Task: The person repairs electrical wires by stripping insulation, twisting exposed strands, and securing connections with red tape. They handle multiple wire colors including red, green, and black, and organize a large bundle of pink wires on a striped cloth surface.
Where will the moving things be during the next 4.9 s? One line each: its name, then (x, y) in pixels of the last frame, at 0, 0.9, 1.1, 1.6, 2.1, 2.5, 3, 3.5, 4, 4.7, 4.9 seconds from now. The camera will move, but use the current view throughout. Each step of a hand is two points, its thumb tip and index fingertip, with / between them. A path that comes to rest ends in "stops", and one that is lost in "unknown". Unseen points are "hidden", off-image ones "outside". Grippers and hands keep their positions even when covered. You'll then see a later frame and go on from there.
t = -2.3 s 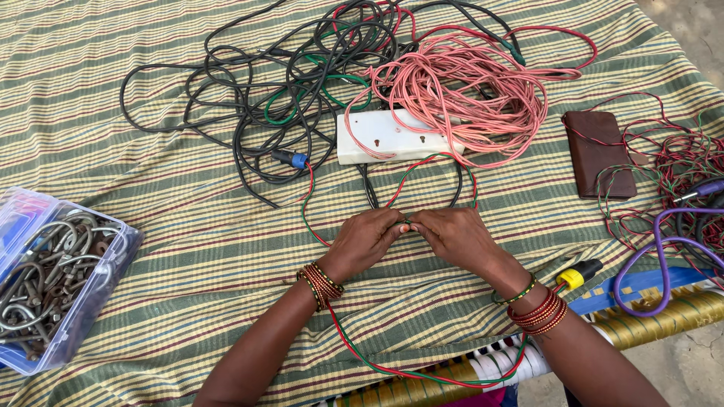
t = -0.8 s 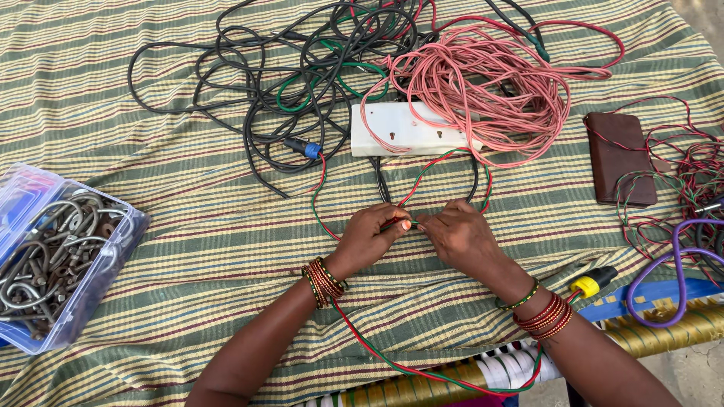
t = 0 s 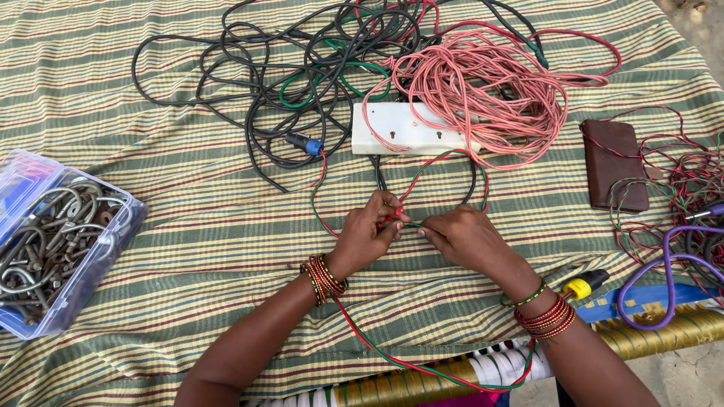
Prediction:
left hand: (399, 224)/(398, 204) (400, 216)/(403, 201) (406, 225)/(405, 208) (407, 226)/(406, 223) (399, 214)/(399, 213) (407, 219)/(404, 222) (412, 227)/(404, 230) (405, 232)/(409, 223) (406, 238)/(407, 215) (408, 233)/(413, 225) (402, 229)/(403, 223)
right hand: (423, 234)/(432, 233) (426, 219)/(426, 208) (421, 234)/(422, 229) (432, 218)/(427, 212) (430, 227)/(428, 215) (418, 234)/(421, 221) (423, 234)/(421, 225) (433, 230)/(434, 221) (422, 234)/(417, 212) (424, 225)/(427, 217) (442, 208)/(435, 194)

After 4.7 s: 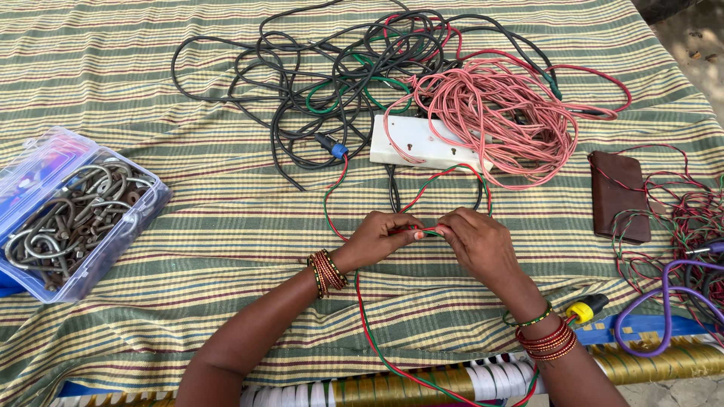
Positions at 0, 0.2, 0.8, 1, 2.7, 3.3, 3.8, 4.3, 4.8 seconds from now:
red and green twisted cable with yellow and blue connectors: (430, 231) (430, 224) (391, 226) (366, 241) (399, 189) (383, 256) (366, 269) (383, 276) (396, 269)
left hand: (421, 237)/(425, 231) (415, 233)/(416, 228) (346, 198)/(330, 185) (319, 186)/(288, 188) outside (124, 267)/(134, 243) (325, 292)/(321, 253) (382, 274)/(379, 270) (379, 279)/(379, 269)
right hand: (438, 229)/(441, 223) (457, 214)/(450, 201) (419, 250)/(437, 254) (393, 262)/(410, 265) unknown

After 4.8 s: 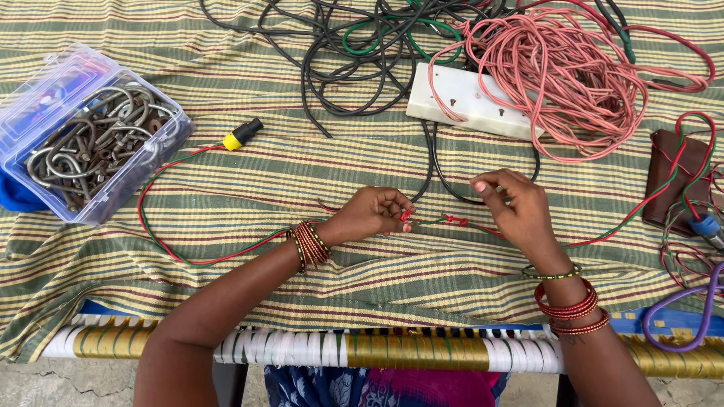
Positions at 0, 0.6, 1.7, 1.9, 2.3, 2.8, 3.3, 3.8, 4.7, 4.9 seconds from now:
left hand: (408, 229)/(408, 220) (420, 232)/(423, 224) (414, 221)/(414, 222) (413, 221)/(414, 223) (415, 225)/(410, 222) (420, 218)/(420, 213) (420, 238)/(411, 233) (413, 227)/(410, 199) (415, 232)/(417, 228) (416, 229)/(414, 225)
right hand: (473, 188)/(470, 184) (437, 223)/(434, 221) (436, 223)/(433, 219) (430, 225)/(430, 218) (430, 221)/(432, 218) (432, 221)/(438, 219) (439, 211)/(442, 206) (425, 226)/(422, 213) (431, 230)/(427, 218) (447, 219)/(444, 209)

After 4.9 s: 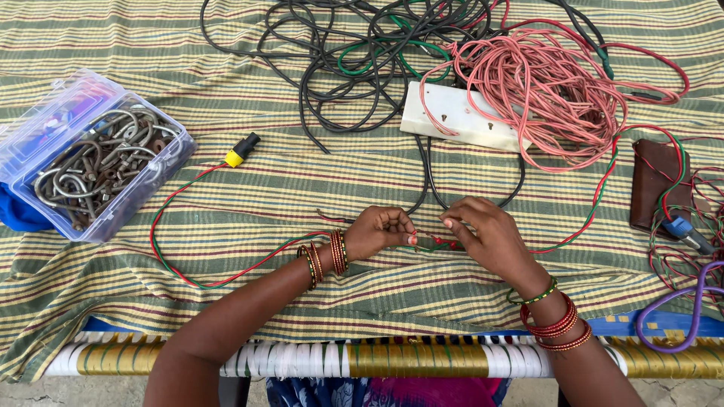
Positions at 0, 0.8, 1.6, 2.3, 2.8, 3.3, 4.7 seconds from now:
red and green twisted cable with yellow and blue connectors: (430, 242) (419, 242) (416, 242) (414, 244) (416, 246) (417, 234) (426, 223)
left hand: (414, 241)/(411, 238) (414, 246)/(415, 242) (414, 244)/(412, 240) (406, 240)/(411, 241) (410, 246)/(412, 246) (413, 234)/(405, 232) (416, 227)/(426, 221)
right hand: (443, 230)/(440, 221) (427, 243)/(433, 240) (421, 244)/(431, 244) (425, 248)/(419, 242) (428, 245)/(427, 237) (425, 236)/(426, 232) (435, 224)/(437, 216)

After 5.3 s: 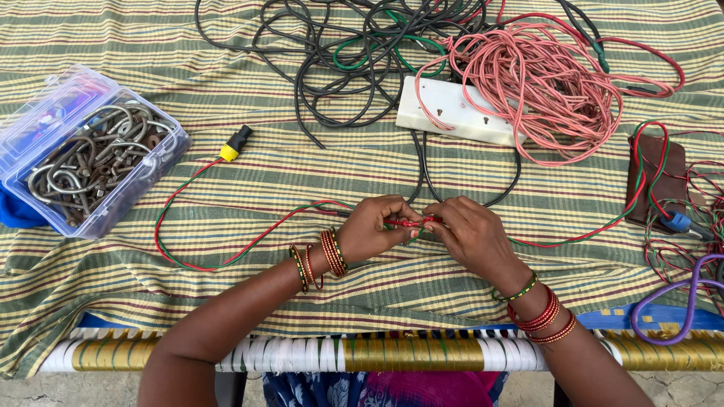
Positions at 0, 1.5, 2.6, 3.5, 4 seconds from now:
left hand: (414, 234)/(417, 225) (411, 218)/(416, 207) (419, 243)/(419, 216) (414, 233)/(413, 216) (417, 228)/(408, 225)
right hand: (425, 226)/(429, 213) outside/(716, 127) (430, 219)/(432, 213) (422, 232)/(429, 218) (420, 236)/(431, 231)

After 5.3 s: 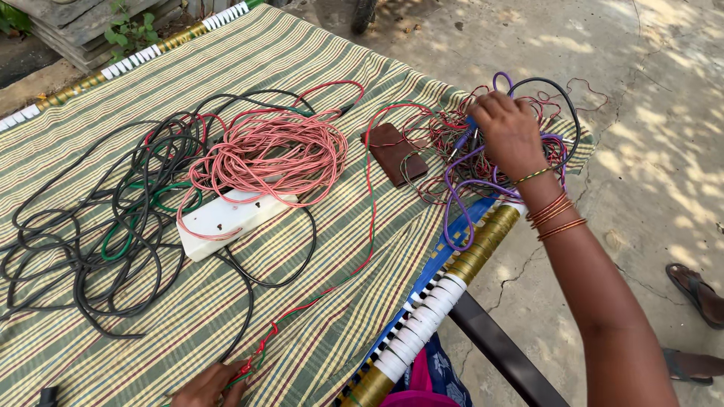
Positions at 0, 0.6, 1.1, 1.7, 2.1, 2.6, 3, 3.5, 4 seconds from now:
red and green twisted cable with yellow and blue connectors: (251, 362) (293, 365) (288, 356) (316, 326) (308, 318) (327, 398) outside stops
left hand: (241, 384)/(242, 362) (283, 382)/(286, 363) (289, 367)/(279, 357) outside outside outside unknown
right hand: (486, 123)/(473, 111) (536, 136)/(544, 95) (284, 380)/(276, 341) (314, 346)/(333, 342) (314, 327)/(336, 323) outside/(314, 395) (296, 337)/(288, 315) (322, 246)/(317, 228) (323, 248)/(320, 229)

